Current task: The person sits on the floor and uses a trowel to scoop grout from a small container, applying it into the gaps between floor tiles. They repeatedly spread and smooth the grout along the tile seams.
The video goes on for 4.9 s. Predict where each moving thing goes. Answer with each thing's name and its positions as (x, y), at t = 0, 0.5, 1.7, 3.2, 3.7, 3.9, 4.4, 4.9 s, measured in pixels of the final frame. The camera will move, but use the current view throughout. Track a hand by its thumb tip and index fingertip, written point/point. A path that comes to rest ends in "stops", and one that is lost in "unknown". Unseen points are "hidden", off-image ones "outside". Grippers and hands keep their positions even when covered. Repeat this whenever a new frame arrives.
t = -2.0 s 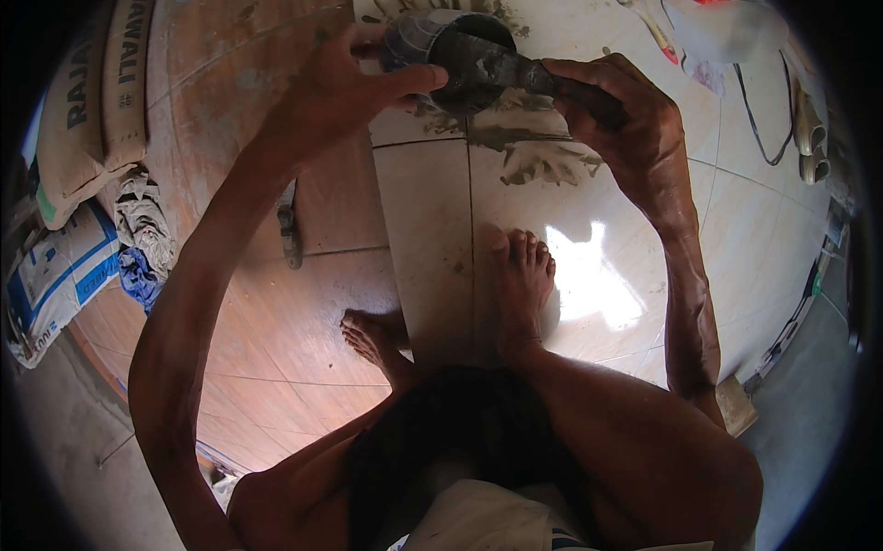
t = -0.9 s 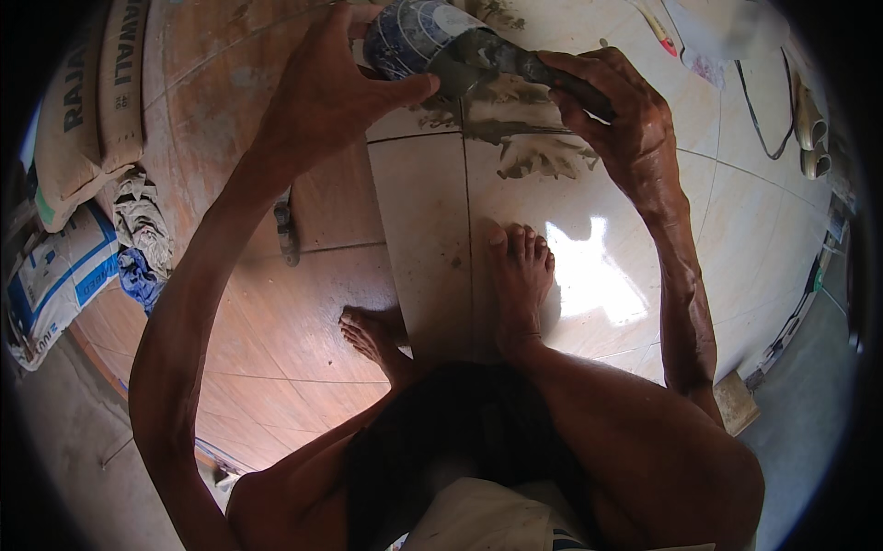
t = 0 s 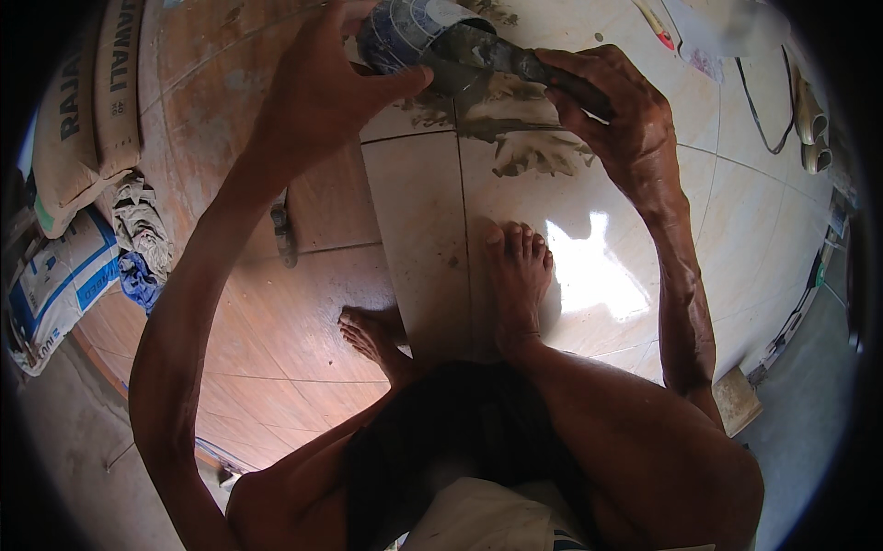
small blue and white grout container: (421, 39) (418, 39) (358, 56) (259, 95) (265, 89) stops
grout-covered trowel with black handle: (527, 65) (533, 62) (594, 81) (529, 60) (550, 40) (551, 44) (546, 37) (541, 36)
left hand: (428, 73)/(373, 18) (422, 74)/(364, 18) (309, 75)/(298, 52) (272, 111)/(243, 83) (439, 84)/(437, 63) (450, 82)/(449, 67) (443, 70)/(449, 68) (437, 77)/(431, 70)
right hand: (553, 100)/(543, 58) (558, 94)/(545, 54) (618, 108)/(616, 79) (563, 78)/(548, 50) (580, 58)/(579, 33) (578, 63)/(580, 37) (573, 50)/(570, 30) (558, 59)/(542, 24)

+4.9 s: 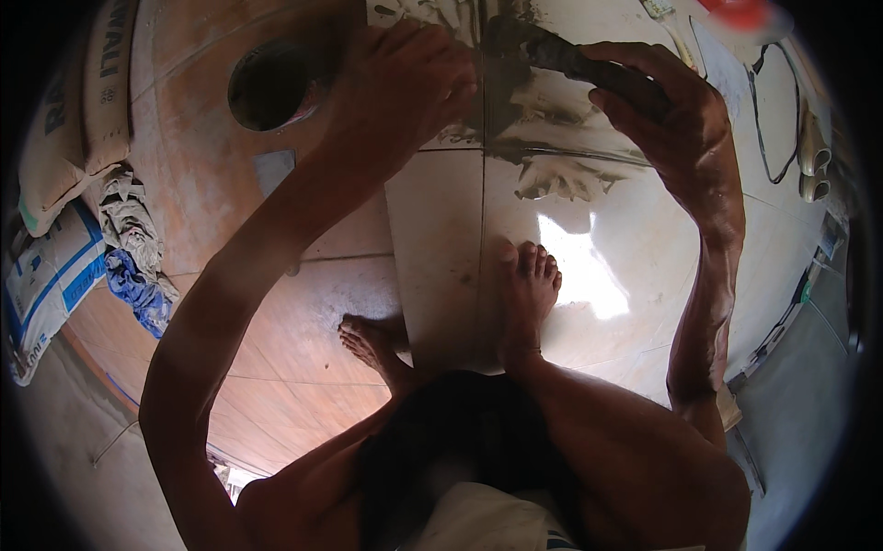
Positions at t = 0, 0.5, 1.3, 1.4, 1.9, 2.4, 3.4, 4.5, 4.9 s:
grout-covered trowel with black handle: (586, 66) (535, 106) (572, 114) (592, 116) (565, 81) (483, 37) (540, 99) (505, 73) (511, 114)
left hand: (463, 90)/(457, 82) (337, 206)/(332, 194) (305, 263)/(307, 256) (300, 263)/(300, 256) (307, 262)/(310, 254) (317, 256)/(319, 249) (316, 275)/(317, 268) (320, 280)/(320, 274) (319, 283)/(319, 278)
right hand: (600, 94)/(590, 53) (564, 135)/(558, 106) (605, 146)/(586, 108) (624, 145)/(607, 110) (607, 102)/(578, 69) (514, 60)/(503, 29) (575, 126)/(552, 98) (529, 94)/(521, 71) (531, 127)/(515, 104)

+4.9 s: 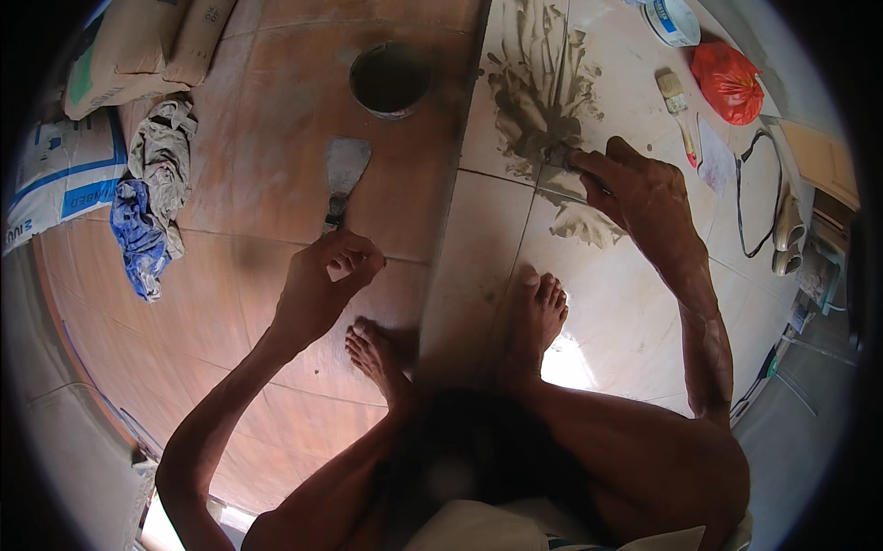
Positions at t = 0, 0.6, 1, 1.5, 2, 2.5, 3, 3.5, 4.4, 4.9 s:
grout-covered trowel with black handle: (575, 163) (630, 187) (627, 176) (611, 161) (617, 140) (618, 163) (575, 155) (585, 159) (607, 152) (576, 171)
right hand: (586, 175)/(580, 156) (649, 210)/(638, 180) (646, 200)/(638, 173) (633, 185)/(624, 158) (644, 163)/(633, 136) (636, 184)/(627, 155) (598, 176)/(585, 146) (610, 180)/(596, 154) (617, 172)/(617, 150) (606, 196)/(595, 171)

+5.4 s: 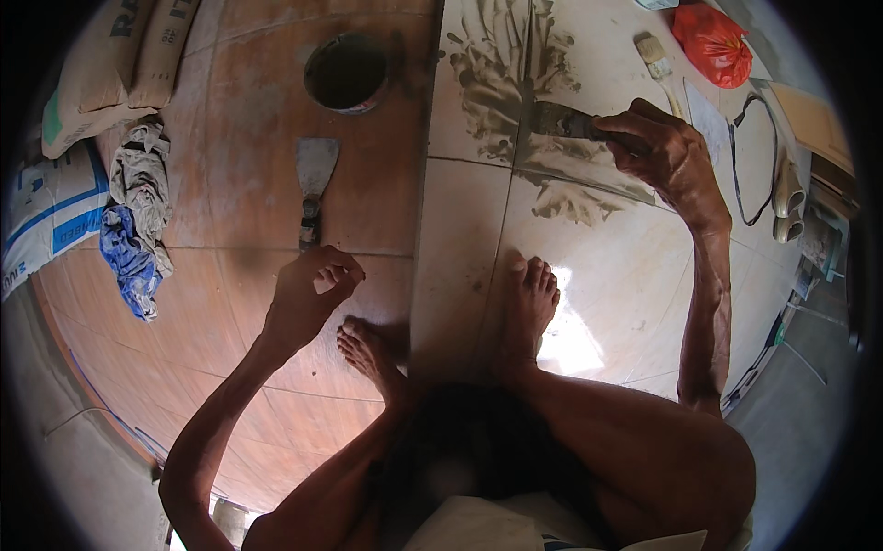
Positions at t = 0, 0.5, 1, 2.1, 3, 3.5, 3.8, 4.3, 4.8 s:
grout-covered trowel with black handle: (593, 128) (592, 149) (574, 89) (549, 174) (618, 184) (627, 173) (610, 139) (594, 151) (594, 152)
left hand: (353, 276)/(353, 272) (352, 277)/(353, 271) (347, 278)/(348, 273) (344, 281)/(342, 275) (337, 282)/(338, 276) (346, 277)/(345, 273) (343, 279)/(343, 275) (338, 286)/(338, 280) (373, 259)/(372, 256)
right hand: (613, 149)/(604, 123) (614, 173)/(604, 144) (592, 94)/(569, 65) (565, 196)/(567, 176) (631, 207)/(621, 179) (648, 201)/(647, 172) (596, 176)/(597, 150) (567, 154)/(583, 137) (572, 154)/(586, 138)

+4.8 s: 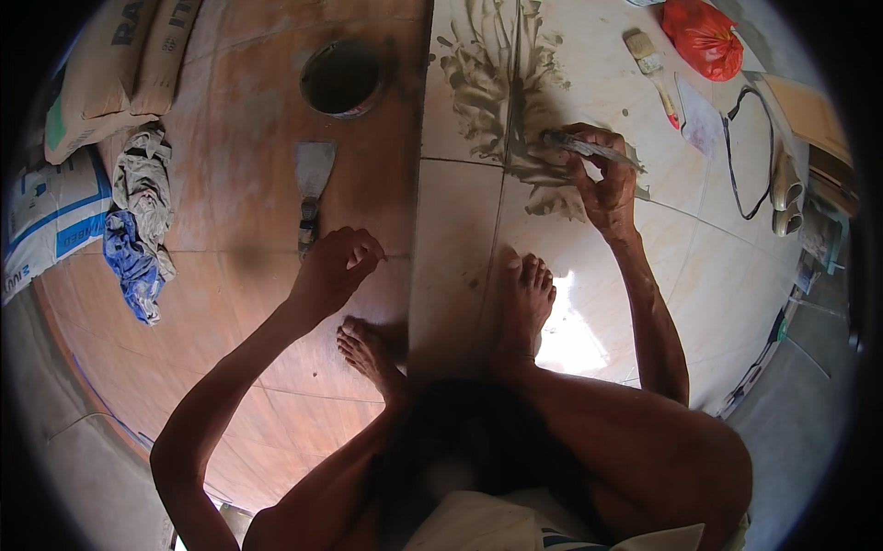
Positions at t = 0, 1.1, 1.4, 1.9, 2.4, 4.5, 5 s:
small blue and white grout container: (342, 79) (339, 80) (337, 81) (367, 96) (411, 101) (501, 121) (494, 113)
grout-covered trowel with black handle: (590, 149) (608, 133) (591, 85) (553, 130) (550, 139) (555, 154) (559, 134)
left hand: (374, 258)/(373, 255) (369, 114)/(310, 60) (362, 117)/(315, 65) (378, 140)/(338, 64) (414, 147)/(379, 50) (477, 158)/(494, 64) (471, 152)/(488, 62)
right hand: (569, 152)/(582, 135) (574, 147)/(589, 123) (605, 104)/(601, 78) (577, 169)/(568, 140) (565, 175)/(550, 140) (564, 174)/(559, 145) (575, 154)/(573, 125)

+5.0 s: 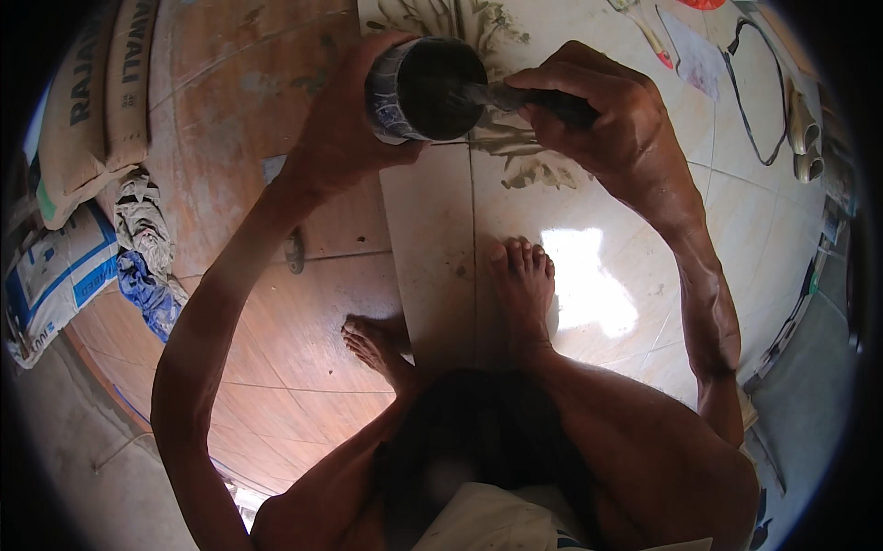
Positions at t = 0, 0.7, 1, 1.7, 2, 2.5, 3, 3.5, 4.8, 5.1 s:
grout-covered trowel with black handle: (505, 98) (526, 74) (523, 75) (519, 77) (519, 79) (520, 79) (528, 81) (535, 82) (560, 73) (571, 76)
left hand: (424, 136)/(413, 37) (414, 131)/(418, 36) (411, 132)/(413, 37) (407, 134)/(413, 38) (406, 138)/(415, 39) (413, 138)/(425, 39) (419, 131)/(438, 40) (427, 132)/(439, 37) (404, 139)/(424, 46) (405, 137)/(430, 44)
right hand: (529, 117)/(520, 84) (556, 115)/(536, 61) (554, 112)/(535, 62) (545, 100)/(527, 61) (546, 100)/(530, 67) (545, 101)/(530, 68) (554, 106)/(540, 70) (559, 111)/(546, 72) (595, 95)/(586, 66) (602, 96)/(595, 68)

